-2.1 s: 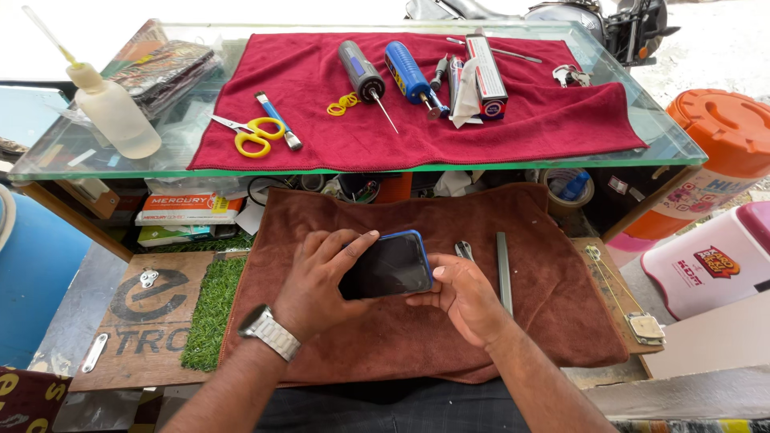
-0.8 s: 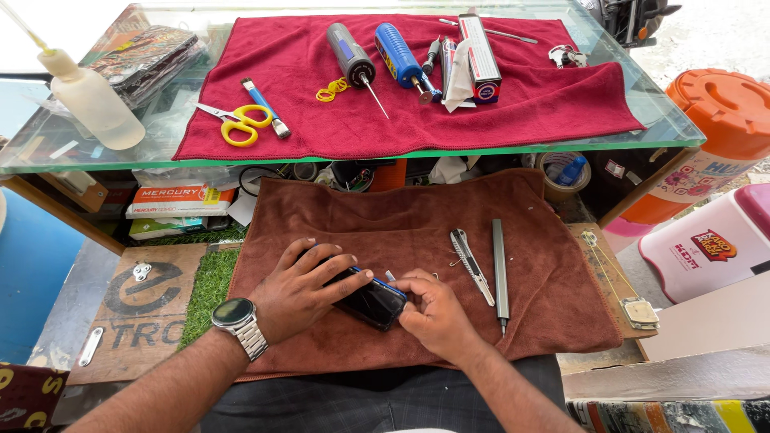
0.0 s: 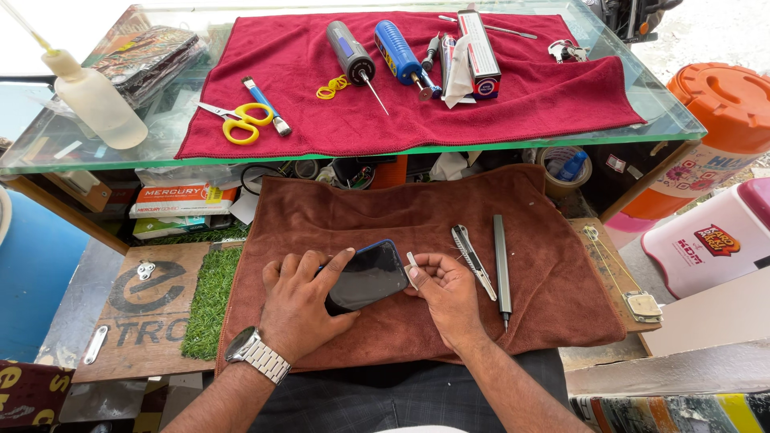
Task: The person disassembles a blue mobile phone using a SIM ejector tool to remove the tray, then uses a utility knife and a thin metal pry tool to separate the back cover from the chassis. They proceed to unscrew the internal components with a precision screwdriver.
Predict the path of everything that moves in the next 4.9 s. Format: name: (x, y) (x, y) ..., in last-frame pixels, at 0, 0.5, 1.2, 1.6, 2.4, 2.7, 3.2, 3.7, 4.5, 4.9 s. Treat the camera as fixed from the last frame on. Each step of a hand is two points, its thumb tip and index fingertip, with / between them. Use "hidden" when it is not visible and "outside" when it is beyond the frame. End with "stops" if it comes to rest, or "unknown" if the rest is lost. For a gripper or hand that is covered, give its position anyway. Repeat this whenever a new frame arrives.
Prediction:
phone body with black screen: (365, 277) (364, 278) (366, 280) (366, 280) (365, 281) (355, 264) (361, 268) (364, 267) (314, 261) (308, 273)
blue phone back cover: hidden hidden hidden hidden hidden hidden (370, 270) (383, 272) (392, 272) (393, 273)
small SIM card tray: hidden hidden hidden hidden (410, 284) (427, 274) (427, 274) (427, 274) hidden hidden
small thin whitish pry tool: (411, 260) (411, 260) (404, 267) (403, 265) (405, 264) (428, 257) (450, 259) stops
left hand: (353, 317)/(352, 248) (355, 317)/(353, 248) (350, 320)/(355, 251) (350, 319)/(353, 249) (351, 317)/(346, 253) (352, 304)/(332, 243) (368, 271)/(372, 256) (368, 263)/(375, 258) (321, 259)/(325, 256) (328, 302)/(287, 254)
right hand: (412, 269)/(409, 261) (413, 269)/(410, 261) (406, 276)/(403, 275) (404, 275)/(404, 276) (405, 270)/(405, 272) (432, 265)/(430, 266) (395, 270)/(400, 246) (383, 296)/(391, 253) (409, 286)/(395, 267) (414, 288)/(398, 265)

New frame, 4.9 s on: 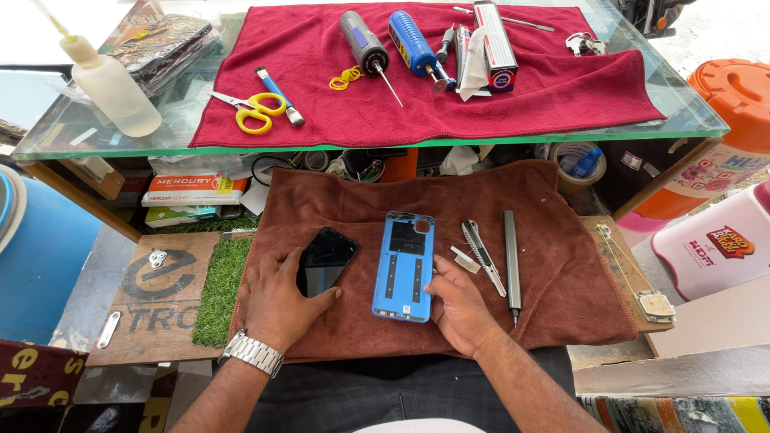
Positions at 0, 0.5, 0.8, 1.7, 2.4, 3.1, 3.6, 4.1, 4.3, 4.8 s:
phone body with black screen: (320, 265) (303, 278) stops
blue phone back cover: (404, 267) (394, 272) (383, 299) (387, 298) (396, 259) stops
left hand: (339, 294)/(298, 245) (369, 276)/(370, 264) (356, 293)/(357, 285) (364, 289)/(361, 279) (395, 288)/(392, 286) (394, 284)/(391, 282) (394, 283)/(390, 281) (403, 291)/(398, 293) stops
right hand: (426, 283)/(409, 259) (415, 284)/(417, 257) (411, 286)/(411, 282) (428, 278)/(425, 273) (430, 281)/(429, 277) (418, 285)/(414, 283) (417, 283)/(417, 283) stops

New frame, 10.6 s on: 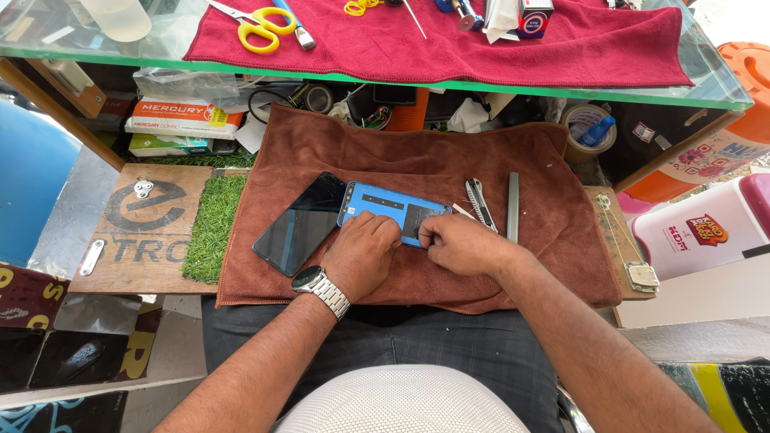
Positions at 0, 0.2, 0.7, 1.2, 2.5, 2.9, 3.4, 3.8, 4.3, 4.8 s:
phone body with black screen: (301, 224) (301, 224) (301, 224) (301, 224) (234, 224) (238, 216) (248, 213) stops
blue phone back cover: (393, 215) (393, 214) (394, 215) (398, 215) (370, 205) (369, 198) stops
grey pen-style precision screwdriver: (513, 216) (513, 216) (513, 216) (513, 216) (513, 216) (528, 223) (535, 193) (430, 201) (408, 205) (366, 170)
left hand: (392, 242)/(392, 244) (390, 242)/(391, 244) (390, 241)/(392, 245) (387, 224)/(375, 225) (338, 223)/(332, 218) (351, 212)/(342, 187) (290, 226)/(248, 195) stops
right hand: (435, 253)/(431, 255) (437, 251)/(430, 254) (433, 253)/(422, 251) (434, 249)/(440, 248) (449, 241)/(458, 223) (500, 249)/(527, 209) (496, 212)/(497, 208) (429, 229)/(439, 230) (424, 234)/(432, 231) (379, 197)/(384, 187)

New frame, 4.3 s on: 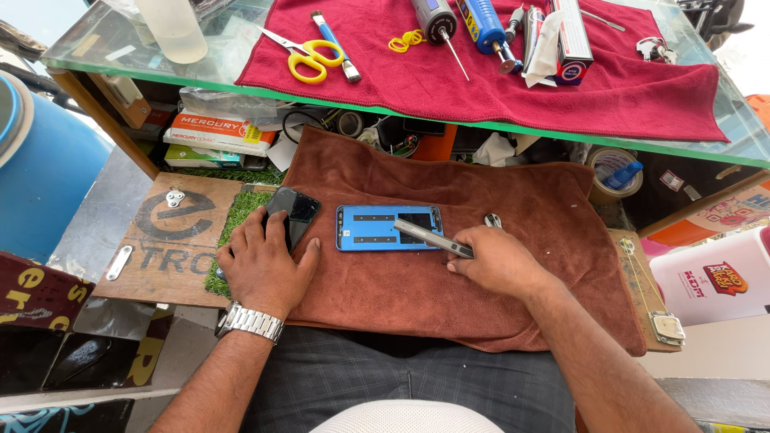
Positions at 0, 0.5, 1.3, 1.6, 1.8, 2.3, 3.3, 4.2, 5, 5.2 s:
phone body with black screen: (274, 233) (274, 233) (274, 233) (274, 233) (274, 233) (275, 229) (434, 284) (418, 281) stops
grey pen-style precision screwdriver: (443, 242) (406, 204) (414, 249) (405, 264) (396, 271) (424, 216) (558, 256) (545, 263) (537, 255) (540, 246)
left hand: (314, 244)/(277, 212) (313, 244)/(275, 212) (314, 245)/(279, 213) (314, 245)/(278, 214) (314, 245)/(278, 213) (299, 230)/(276, 208) (425, 312)/(440, 248) (409, 309)/(391, 271) (409, 308)/(389, 259) (410, 308)/(390, 258)
right hand: (448, 266)/(456, 264) (406, 226)/(411, 216) (422, 262)/(420, 260) (419, 271)/(408, 261) (414, 278)/(411, 268) (418, 231)/(420, 243) (531, 254)/(528, 245) (523, 262)/(528, 258) (533, 257)/(523, 241) (538, 248)/(526, 235)

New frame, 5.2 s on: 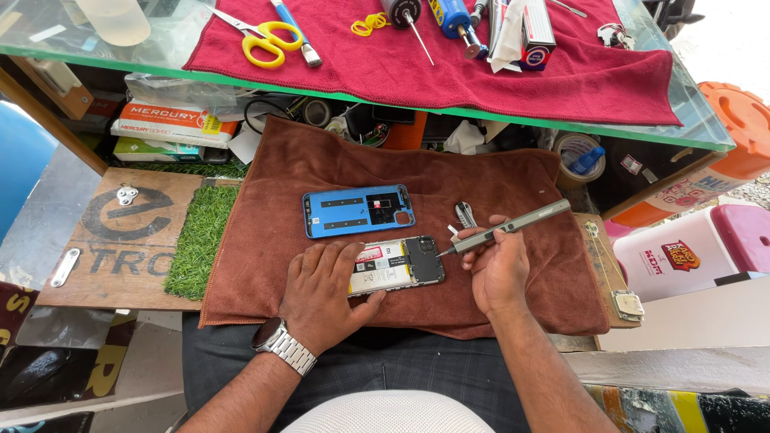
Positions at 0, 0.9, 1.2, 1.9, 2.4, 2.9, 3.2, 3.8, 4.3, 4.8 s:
grey pen-style precision screwdriver: (505, 227) (496, 227) (476, 231) (432, 225) (442, 223) stops
right hand: (504, 229)/(492, 218) (484, 232)/(480, 215) (457, 239)/(457, 224) (419, 244)/(415, 235) (426, 243)/(422, 235) stops

